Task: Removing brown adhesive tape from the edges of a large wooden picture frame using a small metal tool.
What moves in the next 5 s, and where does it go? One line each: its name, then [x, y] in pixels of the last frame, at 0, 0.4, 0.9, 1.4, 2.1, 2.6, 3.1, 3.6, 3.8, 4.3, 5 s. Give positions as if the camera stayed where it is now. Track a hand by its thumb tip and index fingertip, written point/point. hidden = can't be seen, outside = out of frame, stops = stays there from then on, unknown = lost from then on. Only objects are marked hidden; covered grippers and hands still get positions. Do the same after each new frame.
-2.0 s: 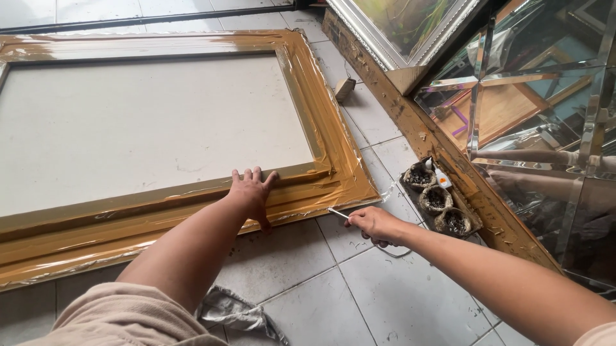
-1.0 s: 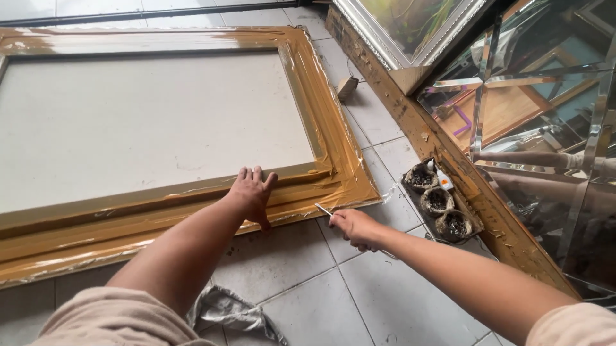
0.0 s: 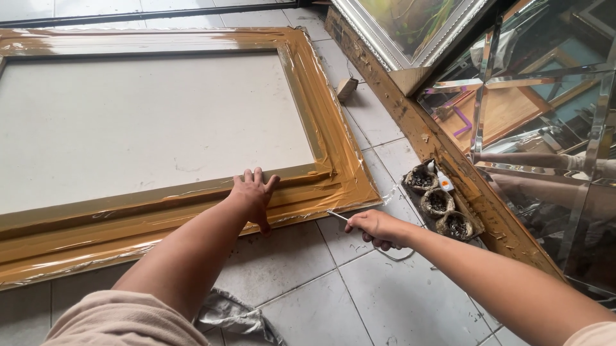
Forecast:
thin metal tool with red and grey handle: [346, 220] [348, 217] [348, 217] [341, 221] [345, 219] [346, 219] [341, 220] [330, 212] [336, 215] [346, 218] [345, 217]
right hand: [354, 222]/[350, 233] [355, 219]/[351, 229] [354, 219]/[350, 230] [344, 225]/[346, 236] [350, 220]/[349, 233] [352, 216]/[351, 231] [347, 220]/[347, 237] [332, 214]/[334, 233] [338, 215]/[345, 234] [349, 219]/[362, 237] [347, 219]/[362, 235]

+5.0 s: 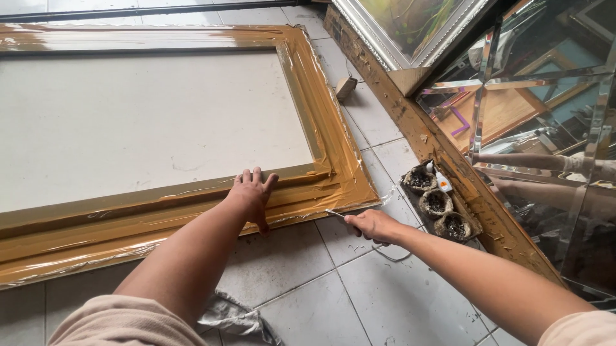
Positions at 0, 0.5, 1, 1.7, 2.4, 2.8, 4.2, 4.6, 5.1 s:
thin metal tool with red and grey handle: [344, 217] [344, 218] [346, 219] [344, 219] [333, 225] [328, 216] [328, 205] [344, 201] [339, 225]
large picture frame covered in brown tape: [149, 127] [149, 127] [149, 127] [149, 127] [149, 127] [149, 127] [121, 131] [132, 128] [132, 128]
left hand: [266, 236]/[275, 176] [266, 237]/[275, 176] [266, 239]/[275, 175] [264, 236]/[274, 177] [264, 234]/[273, 175] [253, 225]/[252, 187] [219, 276]/[225, 242] [214, 266]/[225, 227] [219, 239]/[217, 183]
right hand: [346, 219]/[360, 235] [347, 219]/[361, 236] [348, 220]/[361, 237] [348, 216]/[358, 238] [336, 221]/[336, 244] [318, 212]/[327, 227] [332, 213]/[335, 206] [344, 216]/[348, 209] [339, 233]/[335, 217]

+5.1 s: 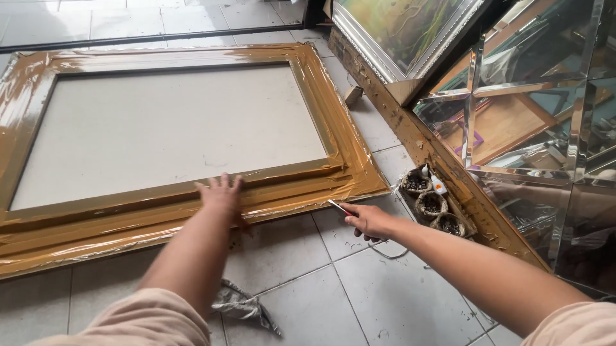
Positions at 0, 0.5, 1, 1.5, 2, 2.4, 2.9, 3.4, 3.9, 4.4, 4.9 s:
thin metal tool with red and grey handle: [347, 212] [346, 205] [356, 212] [357, 212] [350, 216] [346, 212] [351, 215] [354, 214] [342, 236] [352, 245] [335, 238]
left hand: [241, 227]/[239, 179] [234, 233]/[221, 183] [260, 222]/[239, 180] [284, 224]/[280, 174] [289, 225]/[283, 177] stops
right hand: [348, 219]/[344, 206] [354, 217]/[345, 202] [360, 219]/[355, 210] [358, 218]/[352, 210] [353, 222]/[347, 214] [352, 225]/[344, 210] [355, 218]/[355, 220] [357, 215]/[356, 219] [349, 237]/[353, 236] [360, 241]/[342, 232] [343, 234]/[324, 223]

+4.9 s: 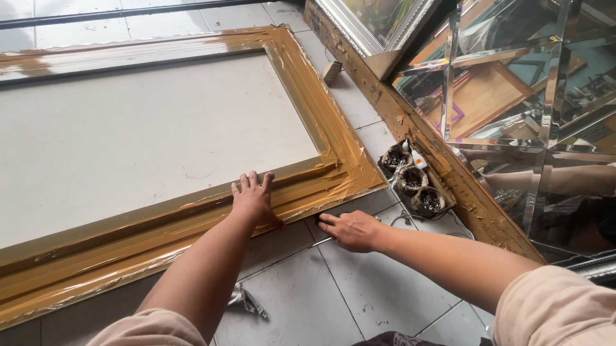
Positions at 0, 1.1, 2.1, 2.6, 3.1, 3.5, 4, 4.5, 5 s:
thin metal tool with red and grey handle: [332, 237] [362, 225] [329, 276] [385, 217] [358, 211] [353, 210] [346, 211] stops
right hand: [340, 233]/[319, 222] [372, 225]/[355, 216] [338, 268]/[312, 267] [388, 226]/[382, 214] [362, 214]/[358, 210] [356, 213]/[351, 215] [349, 213]/[345, 222] stops

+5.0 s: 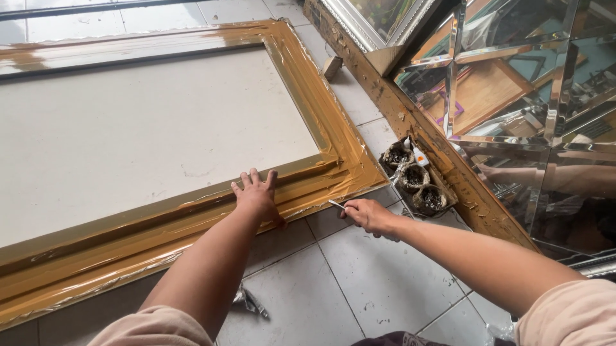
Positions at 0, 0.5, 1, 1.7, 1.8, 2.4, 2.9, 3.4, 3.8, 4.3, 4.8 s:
thin metal tool with red and grey handle: [346, 209] [346, 207] [339, 206] [345, 203] [344, 204] [345, 203] [338, 211] [335, 209] [341, 207] [334, 188] [328, 195]
right hand: [350, 209]/[347, 220] [347, 211]/[348, 218] [340, 207]/[344, 222] [345, 204]/[353, 218] [345, 205]/[354, 219] [346, 204]/[354, 219] [340, 206]/[336, 223] [336, 207]/[333, 225] [343, 207]/[344, 225] [327, 200]/[329, 197] [334, 197]/[335, 191]

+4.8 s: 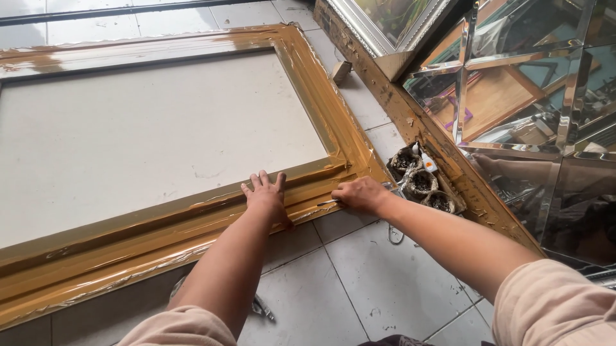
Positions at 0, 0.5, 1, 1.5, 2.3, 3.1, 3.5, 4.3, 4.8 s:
right hand: [340, 201]/[341, 196] [337, 202]/[341, 198] [337, 200]/[341, 197] [345, 210]/[345, 207] [341, 209]/[343, 203] [341, 206]/[342, 201] [346, 206]/[351, 204] [343, 202]/[337, 196] [338, 202]/[339, 198]

